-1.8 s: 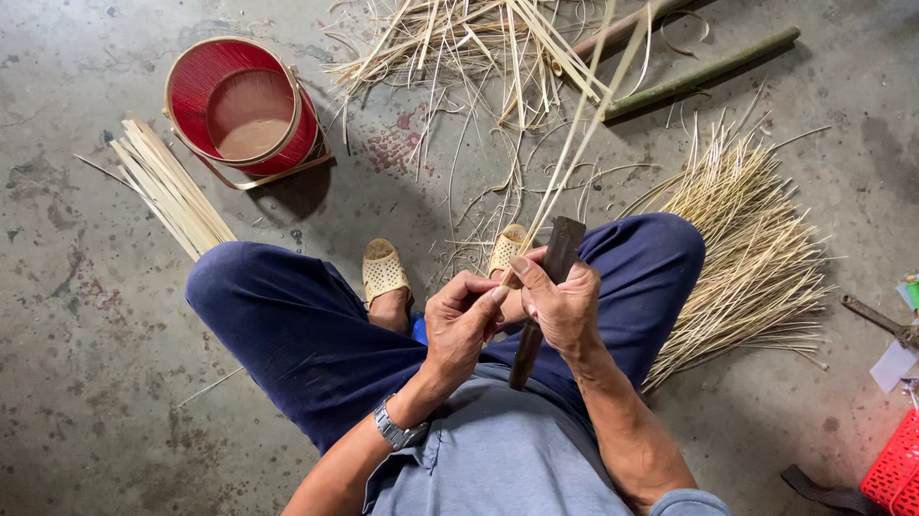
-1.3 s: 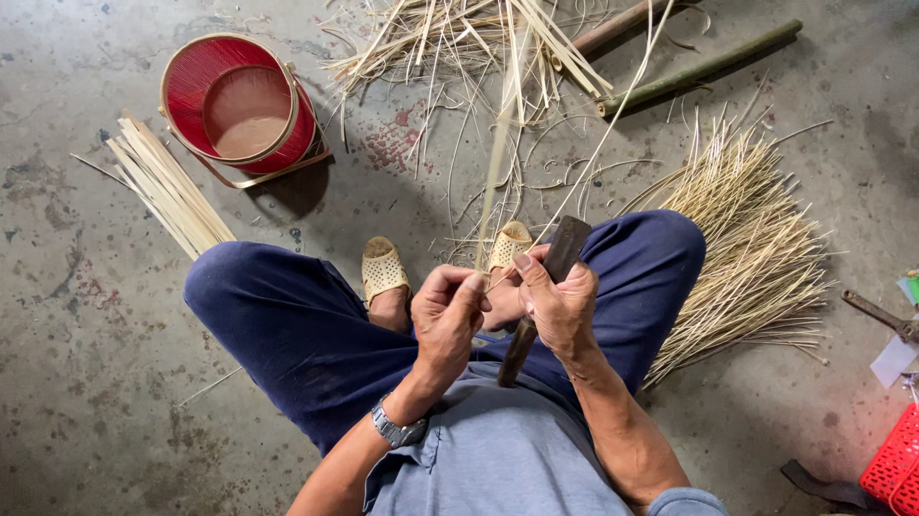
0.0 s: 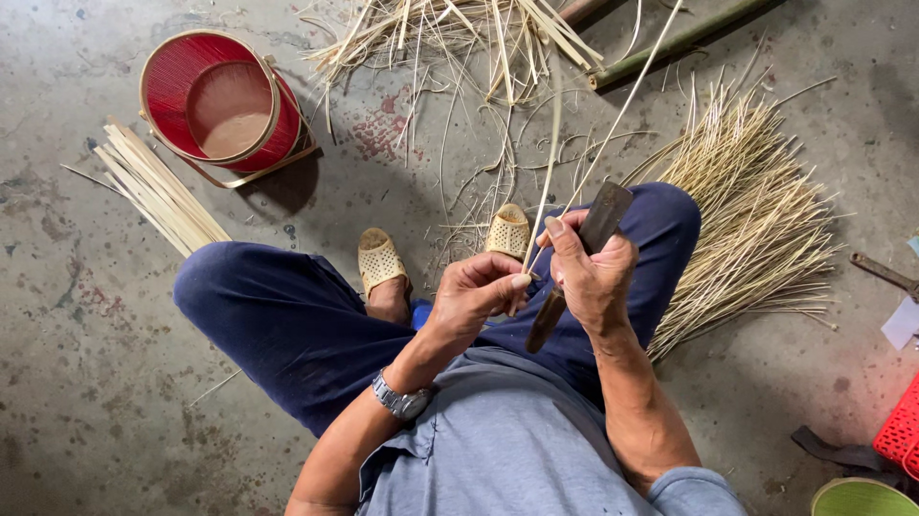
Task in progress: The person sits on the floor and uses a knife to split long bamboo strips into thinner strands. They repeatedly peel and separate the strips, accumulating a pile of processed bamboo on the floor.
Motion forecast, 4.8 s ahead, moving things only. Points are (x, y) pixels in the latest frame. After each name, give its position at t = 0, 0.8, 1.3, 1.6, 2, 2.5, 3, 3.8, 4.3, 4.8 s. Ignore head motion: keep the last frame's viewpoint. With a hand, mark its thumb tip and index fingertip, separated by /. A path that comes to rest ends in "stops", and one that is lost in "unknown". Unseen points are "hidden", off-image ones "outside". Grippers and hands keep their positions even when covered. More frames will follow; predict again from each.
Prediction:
dark-bladed knife: (582, 258) (685, 331) (553, 308) (560, 310) (583, 320) (626, 367) (577, 386) (565, 384) (559, 386) (583, 380)
long flat bamboo strip: (553, 158) (458, 98) (403, 85) (399, 90) (443, 169) (543, 332) (541, 354) (538, 355) stops
thin bamboo strand: (617, 122) (752, 208) hidden hidden hidden hidden hidden hidden hidden hidden
left hand: (517, 278)/(523, 275) (467, 272)/(469, 266) (477, 270)/(477, 258) (468, 270)/(470, 256) (514, 322)/(507, 292) (547, 353)/(555, 332) (543, 383)/(546, 357) (541, 382)/(543, 357) (542, 382)/(541, 358) (525, 367)/(528, 341)
right hand: (556, 224)/(552, 234) (691, 273)/(684, 289) (514, 306)/(512, 303) (515, 310)/(521, 302) (546, 328)/(546, 336) (604, 365)/(588, 336) (565, 398)/(558, 382) (559, 396)/(556, 383) (565, 403)/(558, 383) (570, 389)/(565, 371)

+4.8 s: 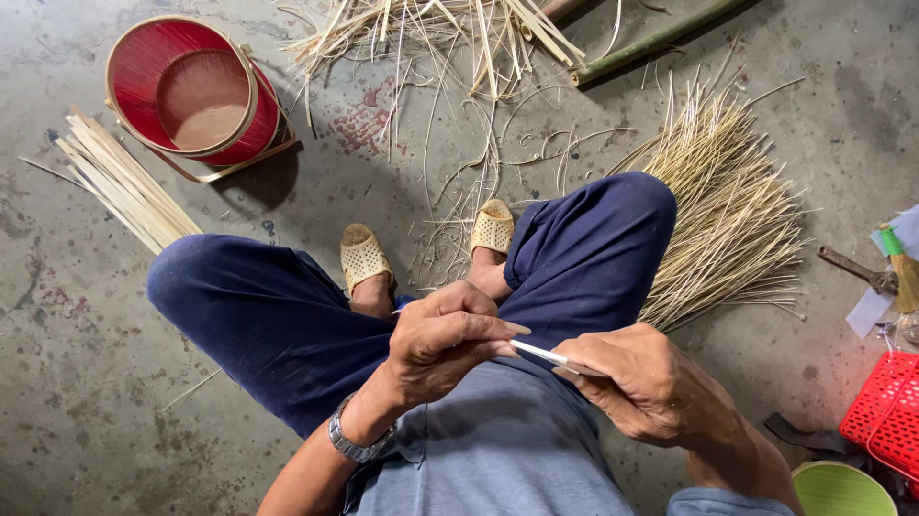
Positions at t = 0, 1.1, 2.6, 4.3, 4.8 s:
dark-bladed knife: (574, 367) (565, 364) (597, 234) (556, 314) (539, 320)
long flat bamboo strip: (523, 347) (532, 350) (500, 157) (503, 310) (531, 315)
left hand: (516, 355)/(518, 328) (526, 353)/(522, 336) (484, 159)/(494, 142) (485, 325)/(479, 299) (499, 335)/(496, 302)
right hand: (562, 376)/(557, 359) (557, 366)/(552, 351) (520, 177)/(513, 183) (583, 298)/(539, 315) (534, 340)/(523, 330)

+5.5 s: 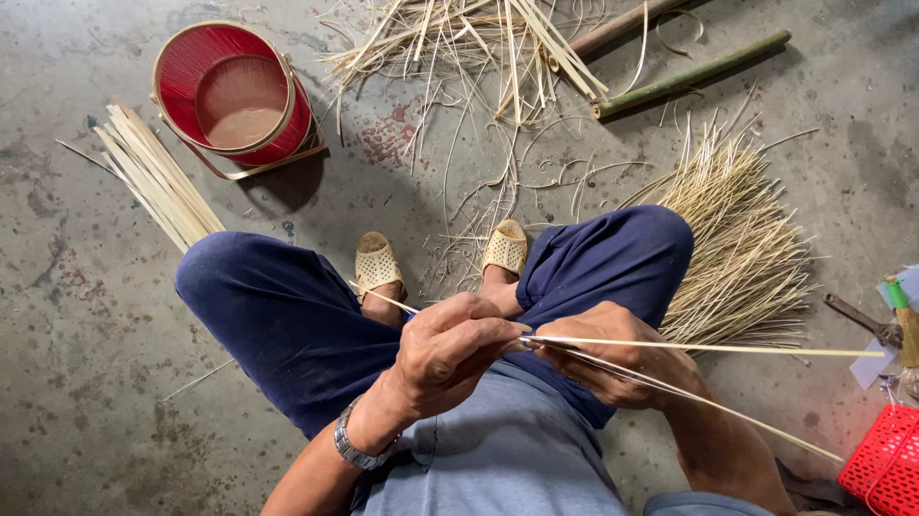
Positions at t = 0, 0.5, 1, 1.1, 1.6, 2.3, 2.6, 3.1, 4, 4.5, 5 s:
dark-bladed knife: (560, 347) (575, 339) (555, 341) (547, 340) (567, 331) (540, 324) (545, 318) (534, 319) (524, 323) stops
long flat bamboo strip: (574, 341) (586, 336) (586, 332) (587, 331) (602, 327) (608, 324) (630, 328) (631, 310) (636, 307) (663, 292) (663, 296)
left hand: (519, 346)/(517, 329) (489, 346)/(486, 322) (509, 348)/(512, 332) (513, 345)/(517, 328) (494, 339)/(498, 318) (509, 340)/(515, 316) (500, 328)/(505, 309) (509, 330)/(508, 314) (498, 342)/(499, 320) (483, 339)/(478, 326) (498, 340)/(497, 317)
right hand: (550, 366)/(539, 351) (573, 347)/(553, 344) (547, 361)/(543, 356) (545, 358)/(542, 352) (563, 352)/(551, 345) (543, 346)/(540, 334) (547, 342)/(534, 328) (538, 340)/(525, 325) (535, 344)/(525, 334) (534, 346)/(527, 337) (529, 344)/(518, 335)

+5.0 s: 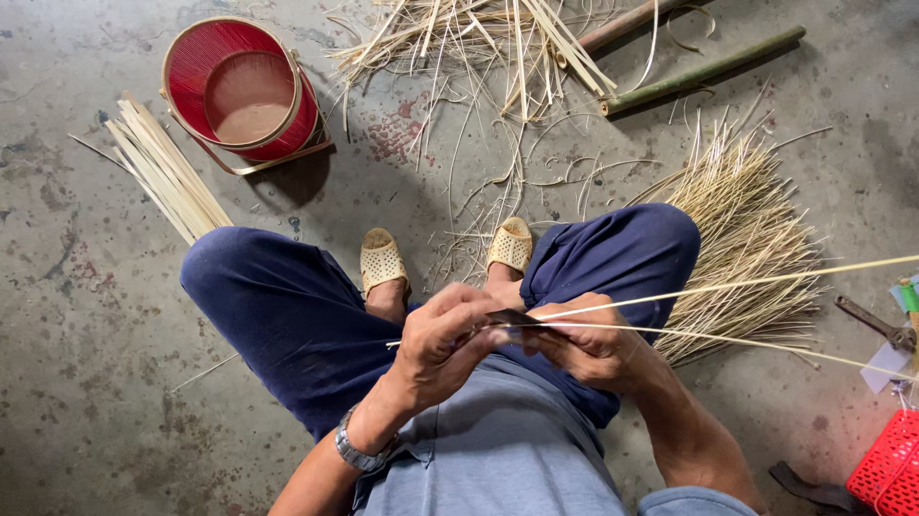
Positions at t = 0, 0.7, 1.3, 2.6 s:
long flat bamboo strip: (668, 294) (680, 280) (688, 269) (691, 249)
left hand: (500, 337)/(499, 314) (500, 335)/(499, 319) (481, 336)/(482, 324) (492, 331)/(490, 314)

